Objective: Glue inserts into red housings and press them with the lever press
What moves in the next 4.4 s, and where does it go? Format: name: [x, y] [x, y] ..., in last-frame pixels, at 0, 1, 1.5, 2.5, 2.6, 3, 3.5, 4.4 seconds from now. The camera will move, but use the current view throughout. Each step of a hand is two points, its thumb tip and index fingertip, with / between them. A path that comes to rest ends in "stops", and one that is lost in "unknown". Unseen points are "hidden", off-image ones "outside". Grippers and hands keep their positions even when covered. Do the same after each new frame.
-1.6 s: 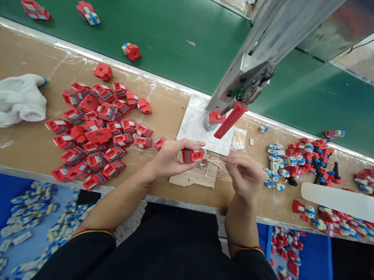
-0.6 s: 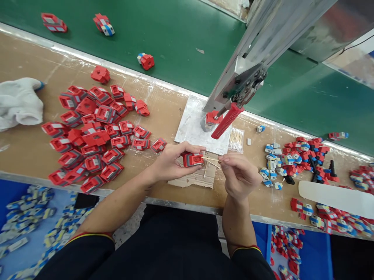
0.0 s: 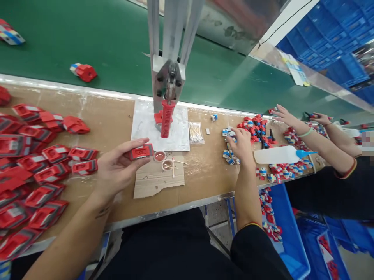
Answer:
red housing with grey stripes: [141, 152] [160, 158] [161, 159] [148, 158] [151, 163] [149, 160] [129, 136] [142, 119]
red housing with blue and white insert: [159, 117] [159, 117] [159, 117] [159, 117] [159, 117] [159, 117] [159, 117] [206, 93]
blue, white and yellow insert: [232, 135] [173, 161] [161, 165] [133, 179] [137, 183] [141, 178] [124, 148] hidden
red-handled press lever: [167, 119] [167, 119] [167, 119] [167, 119] [167, 119] [167, 119] [185, 64] [192, 10]
left hand: [149, 156]/[144, 142] [161, 168]/[161, 149] [156, 169]/[163, 148] [130, 200]/[140, 150] [131, 205]/[139, 157] [148, 182]/[139, 158] [132, 153]/[119, 134] [147, 133]/[137, 116]
right hand: [226, 136]/[225, 131] [170, 170]/[174, 154] [162, 172]/[151, 161] [151, 188]/[155, 155] [146, 183]/[147, 160] [172, 156]/[172, 145] unknown

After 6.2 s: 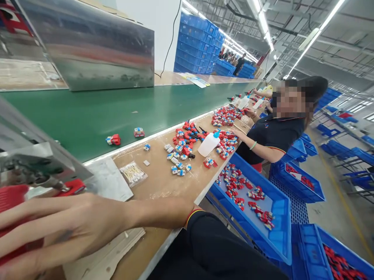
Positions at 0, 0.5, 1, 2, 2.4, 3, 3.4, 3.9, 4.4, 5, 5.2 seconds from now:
wooden cotton swab: [125, 218] [125, 218] [125, 218] [125, 218] [117, 223] [105, 231] [107, 233] [73, 243] [72, 246] [99, 233] [98, 234]
red-handled press lever: hidden hidden [52, 211] [54, 199] stops

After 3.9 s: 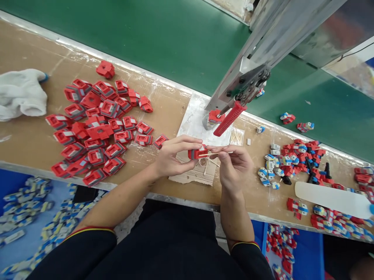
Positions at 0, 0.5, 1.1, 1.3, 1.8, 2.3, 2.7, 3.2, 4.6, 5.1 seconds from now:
blue, white and yellow insert: [260, 129] [260, 129] [260, 129] [260, 129] [260, 129] [260, 129] [260, 129] [260, 129] [225, 159] [221, 161]
wooden cotton swab: [209, 155] [207, 156] [209, 160] [207, 160] [210, 157] [211, 154] [223, 159] [212, 163] stops
left hand: [197, 157]/[205, 148] [196, 157]/[203, 148] [195, 155]/[201, 146] [196, 154]/[200, 146] [198, 159]/[205, 150] [197, 159]/[204, 150] [197, 157]/[203, 148] [194, 153]/[199, 144] [201, 158]/[206, 145] [199, 154]/[202, 138]
right hand: [220, 152]/[220, 152] [216, 153]/[218, 153] [214, 161]/[211, 163] [211, 160]/[207, 163] [220, 158]/[221, 159] [220, 156]/[220, 157] [229, 160]/[228, 161] [256, 152]/[255, 147] [226, 169]/[224, 154] [217, 168]/[219, 155]

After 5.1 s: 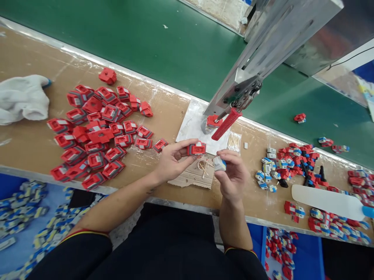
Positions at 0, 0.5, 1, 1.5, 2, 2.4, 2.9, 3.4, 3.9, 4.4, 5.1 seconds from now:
red housing with grey stripes: [213, 121] [213, 121] [213, 121] [213, 121] [213, 121] [213, 121] [215, 121] [259, 108] [272, 109] stops
red housing with grey stripes: [196, 149] [198, 148] [202, 160] [193, 154] [167, 125] [171, 124] [173, 123] [200, 115] [211, 119] [213, 121] [211, 123]
blue, white and yellow insert: [219, 163] [204, 157] [203, 174] [192, 166] [171, 137] [175, 134] [179, 131] hidden hidden hidden hidden
red-handled press lever: [226, 124] [226, 124] [226, 124] [226, 124] [251, 134] outside outside outside outside outside [229, 120]
left hand: [198, 157]/[201, 141] [201, 165]/[204, 148] [202, 183]/[209, 164] [188, 172]/[184, 143] [172, 132]/[167, 119] [173, 131]/[166, 120] [182, 136]/[172, 115] [204, 124]/[201, 109] [209, 127]/[214, 116] [212, 127]/[217, 119] [210, 127]/[218, 120]
right hand: [215, 170]/[217, 157] [194, 162]/[203, 150] [199, 183]/[205, 150] [202, 179]/[214, 151] [282, 175]/[253, 132] unknown

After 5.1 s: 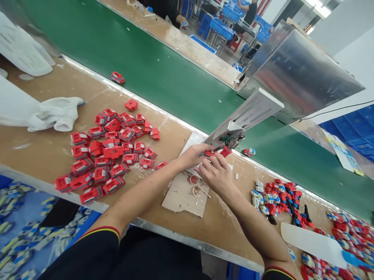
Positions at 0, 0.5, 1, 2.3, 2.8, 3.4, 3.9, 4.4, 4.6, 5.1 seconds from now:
red housing with grey stripes: [118, 78] [118, 78] [157, 90] [195, 180] [195, 181] [195, 175] [196, 183] stops
wooden cotton swab: [205, 192] [205, 192] [205, 192] [203, 186] [202, 187] [197, 187] [205, 187] [204, 186] [204, 185] [208, 185]
left hand: [208, 156]/[215, 152] [164, 106]/[167, 102] [159, 86]/[148, 85] [201, 188]/[202, 179] [200, 187]/[202, 179] [198, 182]/[199, 173] [202, 189]/[203, 181] stops
right hand: [192, 169]/[201, 175] [234, 216]/[232, 218] [218, 208]/[216, 211] [214, 186]/[212, 187] [212, 186]/[209, 188] [205, 193]/[198, 195] [214, 188]/[213, 187] [212, 187]/[210, 187] [212, 186]/[209, 187] [215, 187]/[213, 185]

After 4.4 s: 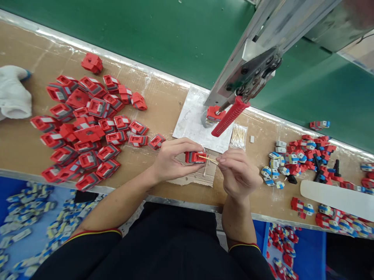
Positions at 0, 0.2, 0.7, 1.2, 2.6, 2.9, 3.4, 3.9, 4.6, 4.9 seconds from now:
red housing with grey stripes: [196, 157] [196, 158] [196, 157] [197, 158] [194, 140] [207, 156] [201, 148] [191, 164] [195, 171] [201, 167]
blue, white and yellow insert: hidden hidden hidden hidden [284, 141] [268, 167] [215, 156] [202, 167] [200, 179] [202, 180]
left hand: [205, 163]/[205, 153] [206, 163]/[206, 154] [205, 162]/[205, 152] [206, 163]/[206, 153] [197, 147]/[191, 128] [206, 163]/[205, 145] [198, 163]/[204, 137] [196, 163]/[209, 153] [201, 190]/[210, 168] [201, 186]/[208, 173]
right hand: [218, 160]/[215, 162] [218, 160]/[213, 162] [222, 159]/[219, 159] [218, 161]/[214, 161] [279, 142]/[279, 136] [261, 168]/[273, 159] [206, 161]/[219, 161] [211, 174]/[196, 174] [207, 192]/[205, 170] [204, 186]/[207, 158]

